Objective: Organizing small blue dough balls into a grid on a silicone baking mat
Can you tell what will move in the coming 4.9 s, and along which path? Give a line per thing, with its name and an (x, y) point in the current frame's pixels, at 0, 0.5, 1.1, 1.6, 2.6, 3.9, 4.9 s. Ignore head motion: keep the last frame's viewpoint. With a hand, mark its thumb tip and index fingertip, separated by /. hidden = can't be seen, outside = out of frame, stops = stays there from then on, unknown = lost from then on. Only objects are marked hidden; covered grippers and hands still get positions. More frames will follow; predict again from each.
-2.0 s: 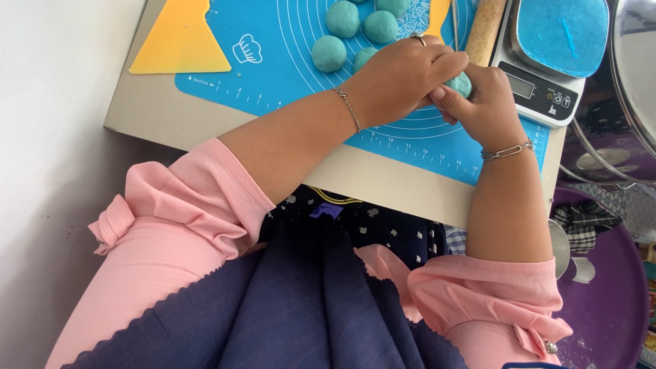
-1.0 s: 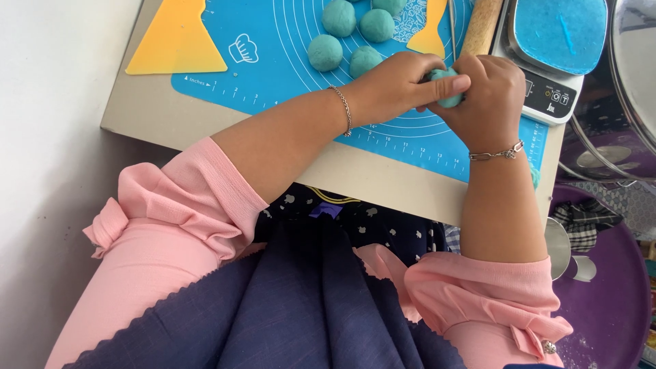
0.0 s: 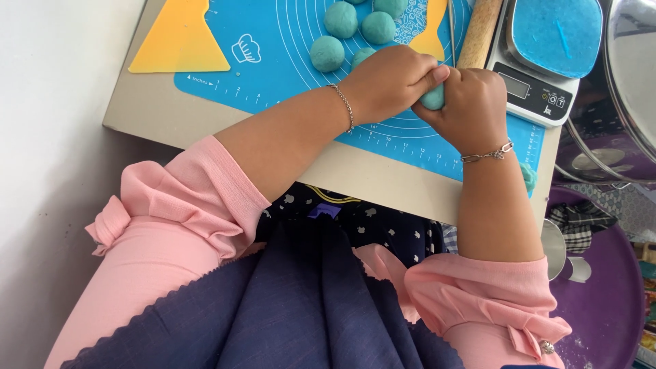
blue dough ball: (434, 94) (448, 96) (439, 82) (442, 89) (433, 105) (449, 71) (454, 79)
left hand: (450, 72)/(418, 93) (456, 55)/(432, 124) (444, 76)/(448, 74) (457, 98)/(449, 95) (459, 73)/(449, 104) (445, 67)/(454, 63) (459, 63)/(456, 84)
right hand: (410, 90)/(446, 97) (427, 86)/(449, 88) (414, 82)/(448, 73) (414, 104)/(440, 76) (409, 97)/(428, 66) (411, 106)/(460, 18) (435, 67)/(435, 43)

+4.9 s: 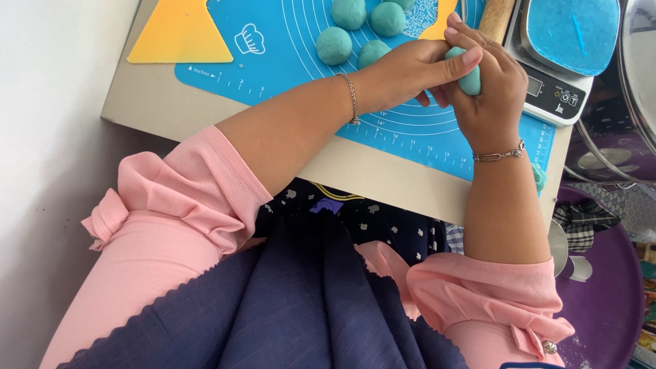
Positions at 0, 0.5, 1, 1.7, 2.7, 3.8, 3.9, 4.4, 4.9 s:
blue dough ball: (466, 74) (443, 61) (453, 96) (473, 93) (451, 86) (463, 61) (459, 64) (458, 78) (475, 62)
left hand: (473, 58)/(467, 79) (451, 52)/(475, 19) (469, 96)/(452, 90) (475, 70)/(456, 91) (455, 72)/(476, 69) (464, 62)/(461, 59) (462, 56)/(460, 56) (459, 58)/(451, 84) (483, 89)/(484, 56)
right hand: (446, 61)/(447, 35) (407, 80)/(454, 14) (413, 124)/(450, 17) (445, 64)/(450, 34) (414, 83)/(458, 13) (469, 77)/(468, 9) (460, 87)/(464, 10) (465, 75)/(445, 26) (483, 52)/(465, 34)

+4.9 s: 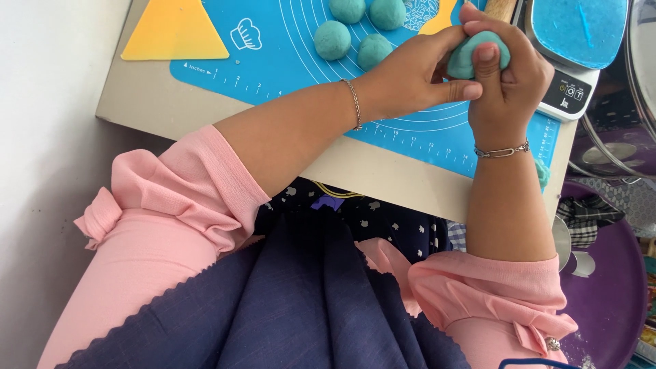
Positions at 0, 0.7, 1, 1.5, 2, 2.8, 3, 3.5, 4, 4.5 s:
blue dough ball: (477, 55) (469, 69) (459, 70) (467, 70) (448, 74) (441, 72) (445, 71) (456, 69) (499, 61) (528, 79)
left hand: (485, 84)/(486, 50) (469, 62)/(470, 73) (468, 49)/(455, 74) (476, 60)/(465, 79) (470, 43)/(476, 61) (456, 48)/(457, 64) (466, 39)/(478, 53) (464, 36)/(485, 30) (461, 32)/(460, 58) (458, 66)/(449, 72)
right hand: (485, 45)/(466, 26) (494, 79)/(458, 11) (450, 85)/(446, 30) (449, 64)/(446, 37) (419, 86)/(455, 15) (405, 106)/(457, 16) (405, 94)/(465, 7) (416, 84)/(463, 15) (494, 36)/(485, 19) (531, 33)/(485, 81)

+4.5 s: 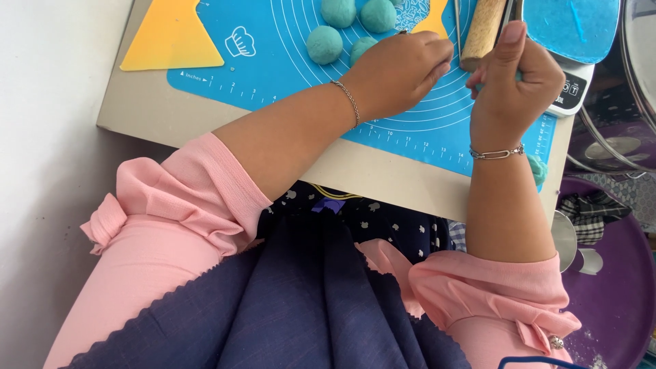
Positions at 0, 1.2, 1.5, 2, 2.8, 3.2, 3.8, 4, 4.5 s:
blue dough ball: (516, 75) (510, 66) (512, 56) (516, 38) (541, 64) (491, 48) (505, 64) (502, 54) (490, 58)
left hand: (448, 65)/(440, 70) (438, 79)/(433, 79) (439, 79)/(436, 78) (440, 76)/(437, 74) (438, 78)/(435, 76) (437, 71)/(433, 67) stops
right hand: (515, 30)/(474, 78) (526, 33)/(492, 60) (547, 33)/(495, 80) (503, 23)/(500, 10) (541, 18)/(506, 75) (459, 44)/(494, 27) (480, 33)/(494, 79) (458, 44)/(496, 48) (468, 48)/(467, 61)

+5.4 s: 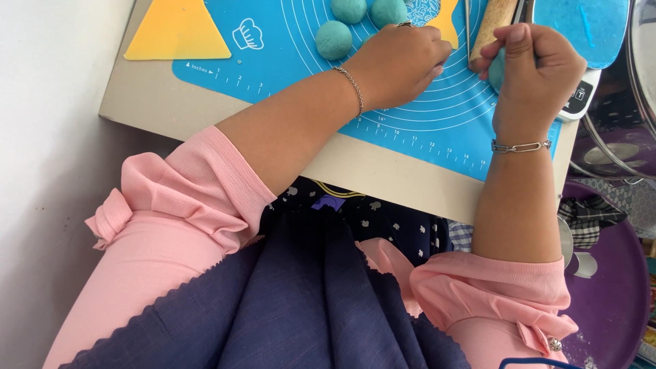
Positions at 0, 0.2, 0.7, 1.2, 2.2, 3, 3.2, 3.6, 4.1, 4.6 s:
blue dough ball: (500, 70) (504, 65) (514, 51) (529, 52) (514, 44) (502, 34) (528, 46) (537, 25) (535, 38) (523, 50)
right hand: (519, 20)/(494, 39) (543, 22)/(503, 55) (474, 55)/(520, 34) (496, 33)/(536, 39) (496, 31)/(500, 21) (483, 41)/(494, 12) (512, 33)/(510, 34) (491, 45)/outside (529, 26)/(520, 22) (501, 36)/(506, 30)

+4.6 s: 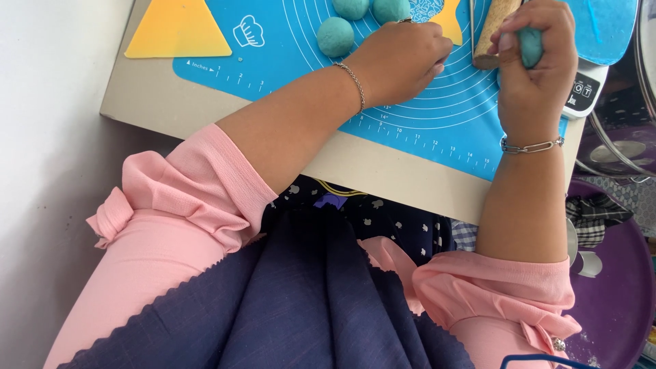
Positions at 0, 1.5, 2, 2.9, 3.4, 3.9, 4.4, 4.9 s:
blue dough ball: (529, 46) (512, 36) (531, 48) (517, 46) (515, 44) (504, 49) (498, 61) (449, 92)
left hand: (443, 65)/(441, 60) (442, 62)/(436, 64) (443, 66)/(439, 65) (441, 68)/(436, 68) (441, 66)/(433, 67) (440, 67)/(435, 67) (441, 53)/(437, 50) (442, 48)/(444, 39)
right hand: (507, 32)/(512, 26) (489, 43)/(504, 10) (522, 28)/(520, 30) (515, 25)/(499, 32) (467, 46)/(518, 13) (508, 32)/(488, 26) (522, 42)/(475, 49) (510, 78)/(490, 68)

